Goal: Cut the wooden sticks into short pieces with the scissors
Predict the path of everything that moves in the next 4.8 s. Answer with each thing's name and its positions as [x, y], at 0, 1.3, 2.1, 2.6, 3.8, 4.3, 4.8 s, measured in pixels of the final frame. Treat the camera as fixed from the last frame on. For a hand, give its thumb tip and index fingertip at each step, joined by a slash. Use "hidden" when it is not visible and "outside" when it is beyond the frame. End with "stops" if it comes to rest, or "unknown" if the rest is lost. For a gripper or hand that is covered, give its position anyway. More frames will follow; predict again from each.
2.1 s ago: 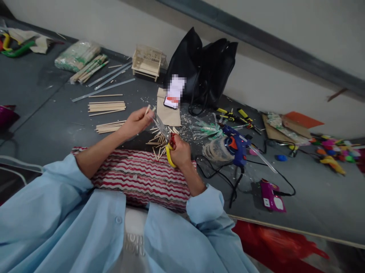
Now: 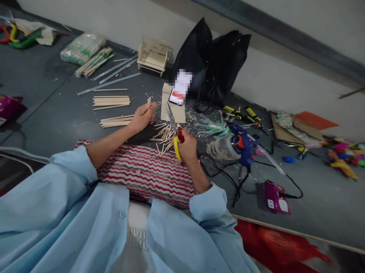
red and yellow scissors: [177, 133] [176, 135] [182, 132] [183, 131] [181, 130] stops
wooden stick: [149, 102] [159, 119] [153, 104] [93, 99] hidden hidden [231, 177]
wooden stick: [150, 102] [160, 120] [154, 105] [120, 90] [110, 90] stops
left hand: [158, 102]/[151, 116] [162, 121]/[159, 122] [152, 108]/[144, 105] [118, 98]/[119, 95] unknown
right hand: [174, 138]/[175, 138] [176, 142]/[179, 139] [183, 138]/[182, 136] [181, 136]/[180, 136] [180, 136]/[181, 138] [181, 136]/[182, 139] [181, 135]/[180, 137]

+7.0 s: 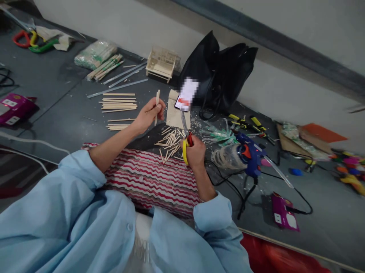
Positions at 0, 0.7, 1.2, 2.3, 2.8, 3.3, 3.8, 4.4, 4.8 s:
red and yellow scissors: [186, 136] [184, 137] [184, 136] [186, 137] [186, 137] [185, 138] [181, 139] [177, 141] [177, 142]
wooden stick: [157, 105] [155, 102] [157, 105] [158, 108] [160, 109] [166, 115] [165, 128] [159, 131] [159, 131]
wooden stick: [159, 100] [157, 102] [159, 106] [159, 108] [162, 108] [169, 114] [167, 128] [161, 131] [161, 131]
left hand: [165, 103]/[164, 107] [163, 106]/[161, 113] [162, 107]/[161, 116] [162, 110]/[160, 119] [166, 110]/[161, 120] [168, 117]/[164, 122] [168, 133]/[161, 137] [161, 137]/[153, 140] [161, 136]/[154, 136]
right hand: [184, 141]/[186, 144] [184, 142]/[185, 144] [184, 142]/[185, 145] [184, 142]/[186, 146] [183, 141]/[185, 145] [180, 142]/[183, 143] [179, 145]/[182, 144] [175, 148]/[178, 145] [175, 150]/[179, 147]

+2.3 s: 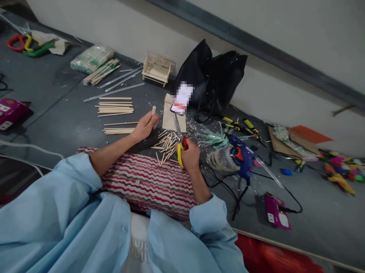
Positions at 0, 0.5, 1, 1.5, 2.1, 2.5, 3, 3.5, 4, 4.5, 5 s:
red and yellow scissors: [181, 140] [182, 140] [181, 141] [177, 142] [173, 144] [173, 144] [175, 143] [183, 140] [183, 139] [181, 140] [180, 139]
wooden stick: [153, 111] [156, 113] [162, 119] [161, 131] [155, 134] [155, 134] [157, 130] [102, 98] [134, 117] [142, 95] [151, 109]
wooden stick: [155, 111] [158, 112] [165, 118] [162, 131] [157, 134] [157, 134] [159, 131] [124, 98] [115, 98] hidden hidden
wooden stick: [121, 124] [121, 124] [121, 124] [121, 124] [121, 124] [121, 124] [121, 124] [121, 124] [134, 123] [140, 105] [157, 111]
left hand: [158, 114]/[156, 122] [161, 114]/[157, 123] [164, 121]/[160, 125] [163, 136]/[157, 140] [157, 140]/[149, 143] [156, 139]/[151, 139] [155, 135]/[148, 139] [124, 107]/[124, 109] [126, 124]/[125, 124] [143, 99]/[144, 96] [157, 108]/[158, 109]
right hand: [180, 145]/[182, 148] [179, 144]/[181, 148] [176, 145]/[179, 145] [175, 148]/[178, 147] [171, 151]/[174, 148] [171, 152]/[175, 150] [175, 148]/[176, 149] [179, 143]/[183, 148] stops

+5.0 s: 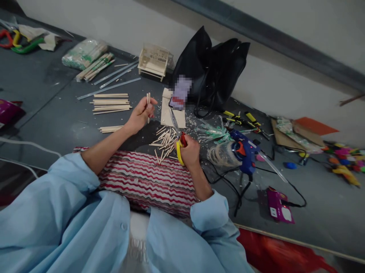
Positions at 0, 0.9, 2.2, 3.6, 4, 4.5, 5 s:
wooden stick: [148, 105] [149, 103] [138, 99] [150, 102] [155, 101] [164, 118] [164, 118]
wooden stick: [149, 105] [149, 103] [139, 101] [151, 102] [156, 101] [166, 118] [166, 118]
left hand: [154, 104]/[156, 105] [153, 107]/[154, 111] [138, 83]/[141, 93] [155, 106]/[154, 111] [157, 108]/[157, 113] [165, 122]/[165, 125] [162, 124]/[164, 126]

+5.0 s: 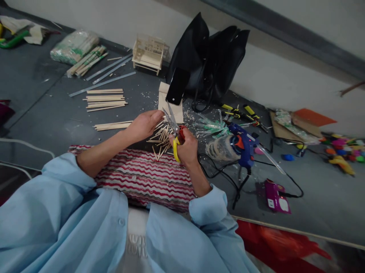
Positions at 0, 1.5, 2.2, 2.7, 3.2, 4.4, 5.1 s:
wooden stick: [161, 113] [163, 121] [161, 123] [162, 123] [162, 124] [130, 114] [132, 99]
wooden stick: [163, 113] [165, 121] [163, 123] [164, 123] [163, 124] hidden hidden
wooden stick: hidden hidden hidden hidden hidden [129, 121] [135, 104]
left hand: [159, 119]/[161, 122] [162, 122]/[163, 124] [162, 125]/[162, 125] [162, 125]/[163, 126] [162, 126]/[161, 127] [125, 121]/[123, 120] [129, 108]/[129, 108]
right hand: [171, 136]/[175, 135] [173, 142]/[173, 135] [171, 144]/[172, 136] [172, 143]/[174, 136] [171, 144]/[171, 136] [176, 137]/[177, 136] [176, 138]/[176, 136]

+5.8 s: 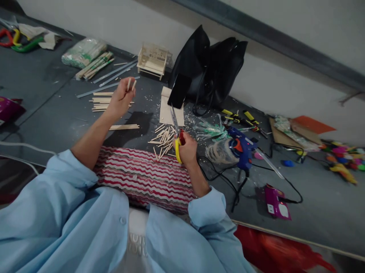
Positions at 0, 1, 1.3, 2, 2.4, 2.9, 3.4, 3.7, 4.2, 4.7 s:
wooden stick: [133, 86] [140, 101] [142, 101] [143, 101] [160, 111] [163, 120] stops
wooden stick: [129, 85] [139, 98] [141, 98] [144, 98] [163, 111] [164, 120] stops
left hand: [137, 90]/[135, 83] [145, 97]/[147, 101] [147, 99]/[148, 103] [148, 102]/[150, 106] [161, 117]/[160, 119] [162, 125]/[163, 127] [160, 125]/[164, 126] stops

